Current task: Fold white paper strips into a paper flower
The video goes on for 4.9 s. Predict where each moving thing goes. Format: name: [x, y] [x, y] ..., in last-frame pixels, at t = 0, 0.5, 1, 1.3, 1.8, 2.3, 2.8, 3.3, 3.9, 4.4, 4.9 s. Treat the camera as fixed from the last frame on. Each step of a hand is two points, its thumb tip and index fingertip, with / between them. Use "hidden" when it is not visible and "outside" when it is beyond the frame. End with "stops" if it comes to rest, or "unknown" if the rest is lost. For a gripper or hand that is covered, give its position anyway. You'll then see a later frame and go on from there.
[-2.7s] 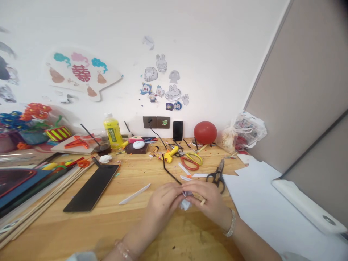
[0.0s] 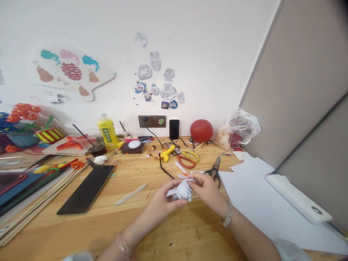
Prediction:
white paper flower: [183, 191] [180, 188] [176, 186] [175, 183] [173, 182] [172, 184] [172, 186] [171, 186] [174, 190] [170, 187] [172, 190]
short wooden stick: [197, 182] [196, 184] [194, 187] [193, 189] [188, 192] [185, 192] [186, 199] [185, 206] [188, 200] [195, 212] [183, 216]
left hand: [187, 202]/[185, 185] [185, 196]/[181, 181] [174, 189]/[175, 179] [173, 186]/[164, 170] [174, 185]/[166, 169] [176, 187]/[167, 167] [175, 191]/[167, 170] [176, 187]/[161, 167] [174, 192]/[165, 175] [173, 188]/[157, 171] [176, 193]/[160, 175]
right hand: [188, 182]/[184, 181] [187, 181]/[184, 182] [186, 183]/[184, 184] [186, 184]/[182, 183] [184, 187]/[183, 193] [184, 190]/[184, 197] [185, 190]/[184, 200] [183, 194]/[182, 198] [188, 195]/[187, 204] [186, 200]/[183, 210] [181, 200]/[181, 213]

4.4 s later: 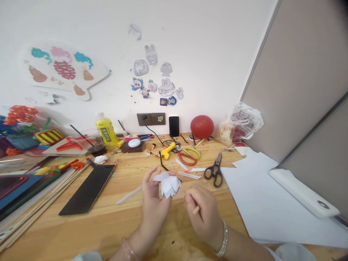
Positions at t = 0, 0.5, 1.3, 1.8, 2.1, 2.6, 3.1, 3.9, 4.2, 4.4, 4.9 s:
white paper flower: [170, 186] [173, 188] [174, 186] [180, 194] [180, 196] [181, 198] [183, 201] [183, 203] [183, 204] [183, 206] [180, 193]
short wooden stick: [197, 210] [185, 214] [194, 189] [195, 186] [195, 188] [196, 188] [194, 189] [193, 189] [188, 198] [188, 195] [198, 187]
left hand: [174, 186]/[157, 169] [177, 191]/[160, 173] [183, 190]/[165, 163] [179, 196]/[171, 163] [180, 198]/[172, 165] [179, 199]/[174, 165] [174, 203]/[182, 169] [172, 203]/[184, 170] [173, 201]/[184, 170] [174, 203]/[188, 174] [179, 192]/[167, 160]
right hand: [187, 198]/[184, 208] [182, 198]/[183, 211] [182, 190]/[185, 197] [184, 185]/[183, 186] [185, 186]/[184, 188] [185, 188]/[184, 190] [188, 190]/[189, 197] [184, 190]/[182, 196] [185, 194]/[182, 198] [186, 194]/[180, 196] [186, 187]/[181, 184]

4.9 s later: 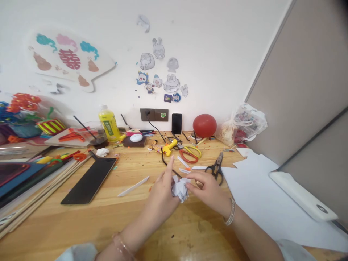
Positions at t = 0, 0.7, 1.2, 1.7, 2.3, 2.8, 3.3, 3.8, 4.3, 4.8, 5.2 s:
white paper flower: [181, 189] [181, 190] [178, 188] [177, 188] [177, 188] [178, 188] [176, 175] [175, 178] [181, 183] stops
short wooden stick: [199, 184] [199, 186] [196, 201] [198, 203] [194, 211] [193, 198] [197, 189] [203, 189] [209, 190] [209, 188] [204, 193]
left hand: [180, 188]/[170, 156] [179, 190]/[170, 157] [177, 188]/[166, 155] [177, 189]/[169, 155] [173, 188]/[172, 155] [172, 190]/[174, 157] [177, 180]/[163, 161] [177, 179]/[157, 157] [185, 184]/[183, 170] stops
right hand: [187, 183]/[182, 180] [188, 182]/[181, 183] [187, 189]/[178, 185] [184, 192]/[179, 189] [185, 193]/[180, 191] [180, 194]/[178, 182] [184, 183]/[185, 178] [189, 179]/[188, 172] [191, 180]/[191, 181] [191, 180]/[190, 181] [190, 182]/[185, 183]

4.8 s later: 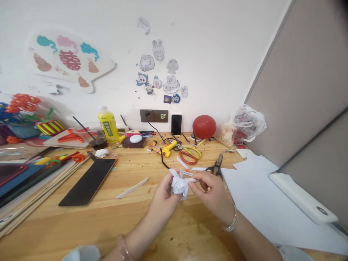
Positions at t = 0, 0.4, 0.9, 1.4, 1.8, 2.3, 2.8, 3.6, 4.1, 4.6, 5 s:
white paper flower: [180, 185] [180, 185] [179, 184] [176, 182] [174, 181] [177, 185] [181, 189] [183, 191] [182, 190] [185, 194] [184, 194]
short wooden stick: [208, 189] [204, 195] [196, 196] [192, 198] [191, 197] [192, 210] [198, 202] [206, 189] [210, 191] [214, 199] [210, 200]
left hand: [184, 189]/[183, 173] [183, 188]/[182, 172] [182, 187]/[182, 173] [179, 183]/[178, 171] [178, 184]/[174, 171] [181, 188]/[180, 175] [184, 193]/[185, 178] [184, 194]/[189, 180] [180, 194]/[187, 178] [181, 197]/[189, 183] [180, 196]/[188, 183]
right hand: [191, 182]/[190, 183] [190, 184]/[185, 184] [191, 184]/[184, 184] [190, 184]/[186, 188] [186, 188]/[184, 190] [187, 197]/[187, 205] [195, 176]/[190, 180] [191, 183]/[189, 183] [191, 183]/[189, 181] [194, 188]/[193, 192] [192, 188]/[190, 190]

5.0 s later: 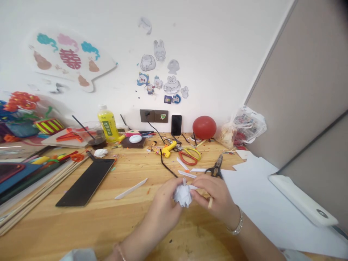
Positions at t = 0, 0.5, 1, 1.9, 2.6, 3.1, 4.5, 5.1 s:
white paper flower: [184, 195] [183, 193] [181, 192] [175, 188] [178, 191] [180, 193] [182, 188] [181, 187]
short wooden stick: [210, 202] [213, 195] [207, 195] [195, 224] [210, 213] [211, 206] [215, 200] [213, 193]
left hand: [180, 197]/[188, 184] [179, 197]/[187, 182] [173, 197]/[187, 181] [172, 191]/[178, 176] [181, 193]/[183, 180] [179, 195]/[184, 181] [181, 192]/[183, 177] [176, 191]/[180, 176]
right hand: [192, 189]/[190, 191] [193, 186]/[193, 191] [191, 185]/[187, 190] [189, 200]/[179, 188] [194, 193]/[184, 184] [192, 191]/[185, 183] [195, 184]/[195, 190] [194, 184]/[192, 185]

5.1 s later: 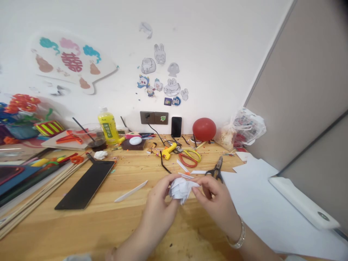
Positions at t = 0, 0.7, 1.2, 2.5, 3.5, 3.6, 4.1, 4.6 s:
white paper flower: [181, 189] [180, 189] [179, 189] [178, 190] [181, 218] [185, 223] [187, 208] [180, 191]
short wooden stick: [213, 196] [209, 203] [206, 202] [200, 223] hidden hidden [221, 215] [201, 209]
left hand: [177, 193]/[181, 178] [174, 194]/[183, 179] [176, 194]/[182, 179] [175, 196]/[179, 181] [179, 215]/[183, 203] [184, 227]/[190, 214] [184, 209]/[193, 195] [188, 201]/[184, 178]
right hand: [194, 186]/[192, 187] [193, 188]/[185, 186] [193, 187]/[185, 185] [189, 201]/[185, 180] [199, 227]/[189, 211] [206, 232]/[192, 215] [197, 210]/[190, 188] [189, 182]/[181, 192]

